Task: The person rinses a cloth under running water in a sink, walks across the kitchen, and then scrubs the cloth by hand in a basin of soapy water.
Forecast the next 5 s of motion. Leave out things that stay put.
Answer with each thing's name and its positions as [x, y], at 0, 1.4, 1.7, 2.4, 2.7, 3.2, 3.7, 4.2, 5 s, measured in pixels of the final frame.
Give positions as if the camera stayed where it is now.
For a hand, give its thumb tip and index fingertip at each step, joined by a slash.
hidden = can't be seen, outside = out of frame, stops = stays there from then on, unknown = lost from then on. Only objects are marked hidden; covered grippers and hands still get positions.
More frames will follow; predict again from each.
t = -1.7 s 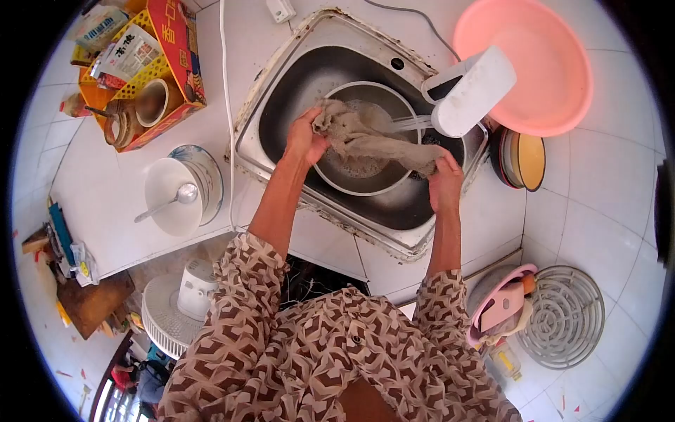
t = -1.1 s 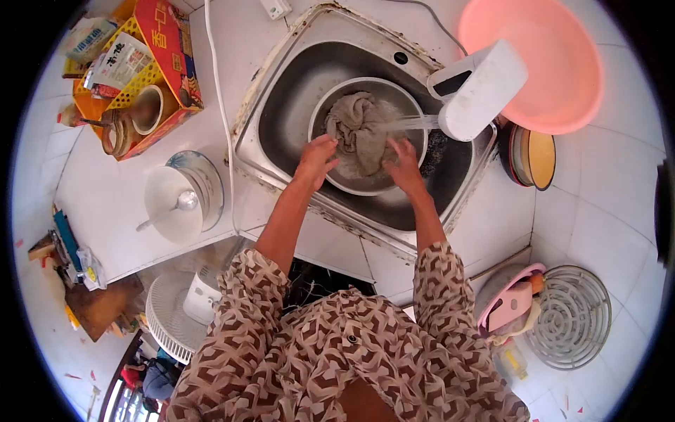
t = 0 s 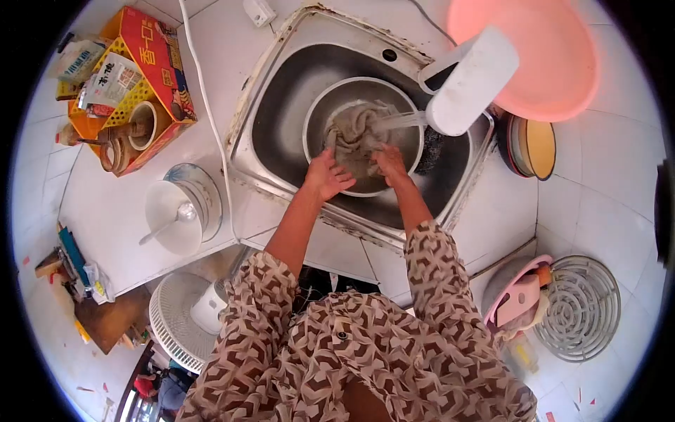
grey-beige cloth: [356, 132] [368, 154] [382, 154] [348, 133] [355, 135] [343, 185] [360, 164] [362, 170] [377, 164]
left hand: [330, 148]/[336, 161] [370, 129]/[386, 134] [372, 140]/[386, 149] [335, 143]/[330, 142] [330, 145]/[328, 146] [343, 144]/[354, 149] [347, 152]/[368, 152] [362, 142]/[381, 146] [374, 141]/[385, 145]
right hand: [375, 156]/[378, 143] [359, 146]/[361, 131] [389, 124]/[384, 127] [368, 153]/[376, 131] [385, 155]/[385, 139] [358, 203]/[346, 188] [369, 158]/[378, 137] [361, 185]/[364, 161] [403, 134]/[396, 127]

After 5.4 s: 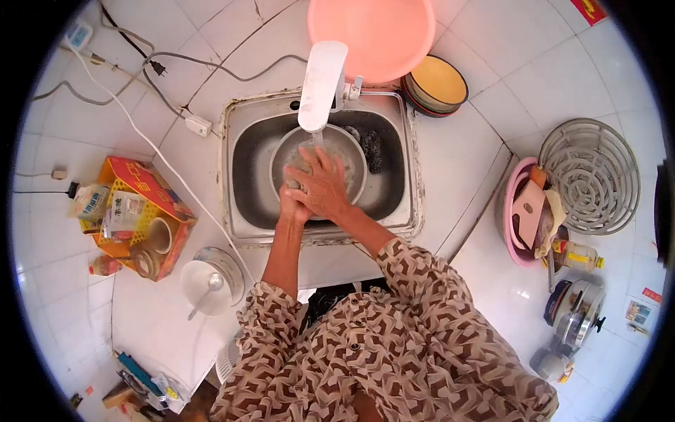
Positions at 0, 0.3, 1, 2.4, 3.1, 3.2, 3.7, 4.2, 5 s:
grey-beige cloth: [295, 179] [295, 174] [273, 192] [323, 195] [348, 189] [350, 184] [380, 191] [371, 253] [409, 273]
left hand: [286, 172]/[306, 163] [290, 169]/[304, 162] [267, 184]/[281, 174] [317, 188]/[325, 184] [347, 179]/[354, 180] [347, 175]/[355, 176] [379, 183]/[386, 182] [372, 248]/[377, 241] [405, 268]/[414, 265]
right hand: [291, 186]/[291, 164] [295, 175]/[293, 166] [399, 224]/[388, 209] [402, 346]/[398, 344] [401, 351]/[398, 348] [397, 351]/[394, 348] [388, 351]/[386, 349] [432, 363]/[429, 360] [428, 365]/[425, 363]

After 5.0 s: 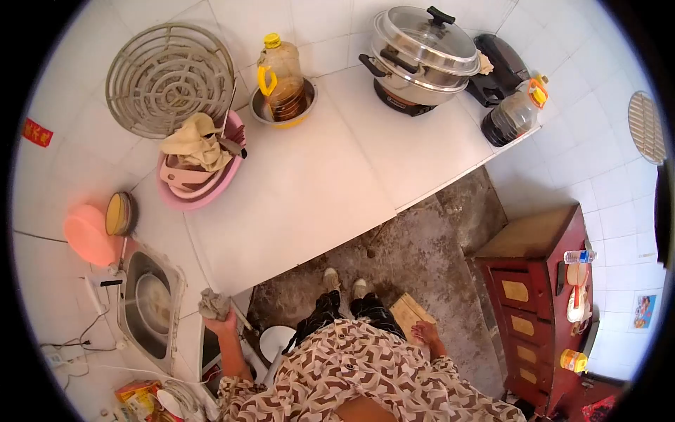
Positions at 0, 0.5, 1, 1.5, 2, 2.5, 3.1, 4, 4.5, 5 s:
grey-beige cloth: [214, 305] [233, 344] [303, 392] [338, 418] outside outside outside [535, 396] [548, 385] [552, 382]
left hand: [201, 307]/[206, 297] [222, 346]/[223, 336] [295, 399]/[295, 389] outside/[329, 416] outside outside outside [532, 398]/[537, 391] [545, 386]/[550, 379] [550, 384]/[554, 377]
right hand: [419, 324]/[415, 325] [431, 308]/[428, 306] [465, 357]/[461, 355] [480, 366]/[477, 364] [480, 373]/[477, 372] [490, 392]/[487, 392] [529, 375]/[527, 370] [587, 374]/[587, 371] [586, 373]/[588, 365] [589, 368]/[590, 360]

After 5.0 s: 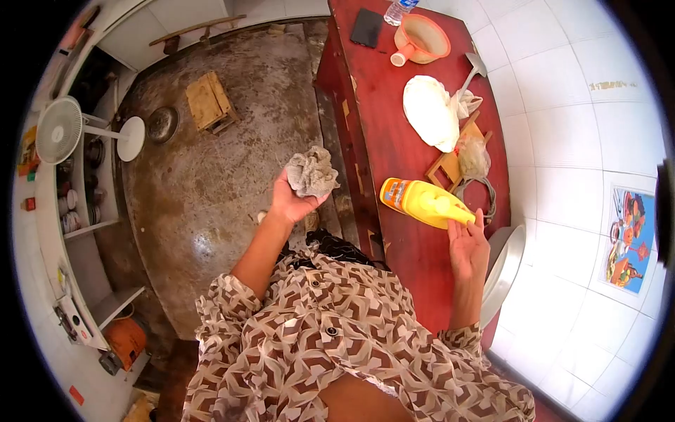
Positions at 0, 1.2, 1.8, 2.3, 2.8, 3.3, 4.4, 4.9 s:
grey-beige cloth: [312, 173] [387, 184] [382, 185] [375, 182] [273, 145] [120, 121] [47, 126] [46, 116]
left hand: [294, 163]/[315, 157] [370, 163]/[392, 157] [367, 164]/[390, 160] [359, 159]/[383, 155] [251, 135]/[271, 124] [106, 130]/[118, 113] [44, 123]/[53, 114] [43, 115]/[51, 106]
right hand: [471, 222]/[477, 207] [430, 154]/[440, 132] [429, 151]/[438, 129] [435, 156]/[442, 134] [270, 144]/[274, 104] [109, 104]/[119, 99] [39, 128]/[44, 118] [44, 114]/[46, 110]

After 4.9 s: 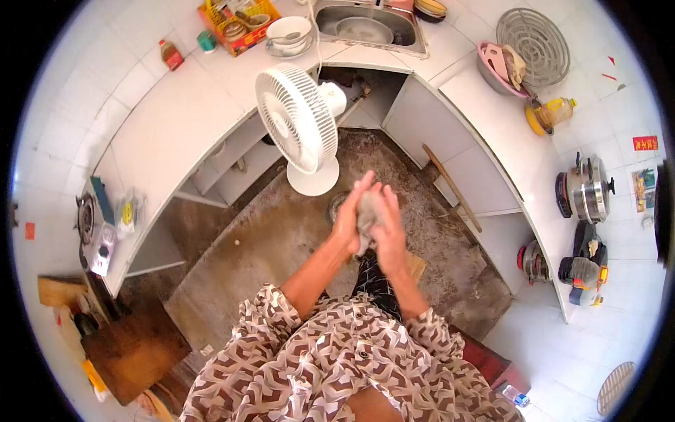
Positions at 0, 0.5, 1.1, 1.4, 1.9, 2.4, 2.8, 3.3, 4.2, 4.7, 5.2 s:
grey-beige cloth: [367, 218] [439, 130] [448, 60] [433, 42] [400, 13] [395, 8] [391, 4] [377, 1] [374, 4] [372, 1] outside
left hand: [358, 184]/[372, 176] [426, 101]/[433, 103] [449, 51]/[454, 56] [426, 25]/[430, 29] [394, 8]/[402, 9] outside outside outside [370, 1]/[376, 3] outside outside
right hand: [375, 220]/[373, 195] [445, 127]/[442, 113] [454, 55]/[453, 43] [434, 31]/[433, 31] [400, 4]/outside outside [390, 2]/outside outside outside stops

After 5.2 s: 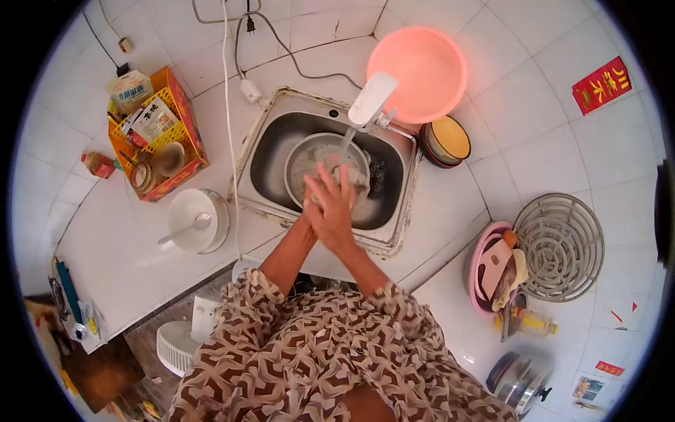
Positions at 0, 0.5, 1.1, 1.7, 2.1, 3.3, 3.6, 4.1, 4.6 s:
grey-beige cloth: [322, 190] [325, 185] [338, 192] [304, 209] [313, 214] [348, 225] [332, 212] [326, 178] [320, 184]
salmon-pink plastic basin: [418, 75] [418, 75] [418, 75] [418, 74] [469, 75] [488, 379] [480, 366] [483, 356] [483, 356]
left hand: [324, 175]/[347, 168] [328, 170]/[344, 161] [322, 176]/[339, 169] [293, 193]/[310, 186] [332, 213]/[335, 205] [347, 210]/[359, 212] [328, 200]/[343, 199] [316, 168]/[334, 166] [320, 169]/[340, 165]
right hand: [315, 199]/[318, 174] [319, 188]/[331, 161] [383, 152]/[385, 141] [445, 96]/[448, 98] [494, 106]/[497, 103] [460, 401]/[459, 404] [450, 387]/[454, 386] [431, 303]/[432, 298] [312, 195]/[314, 176]

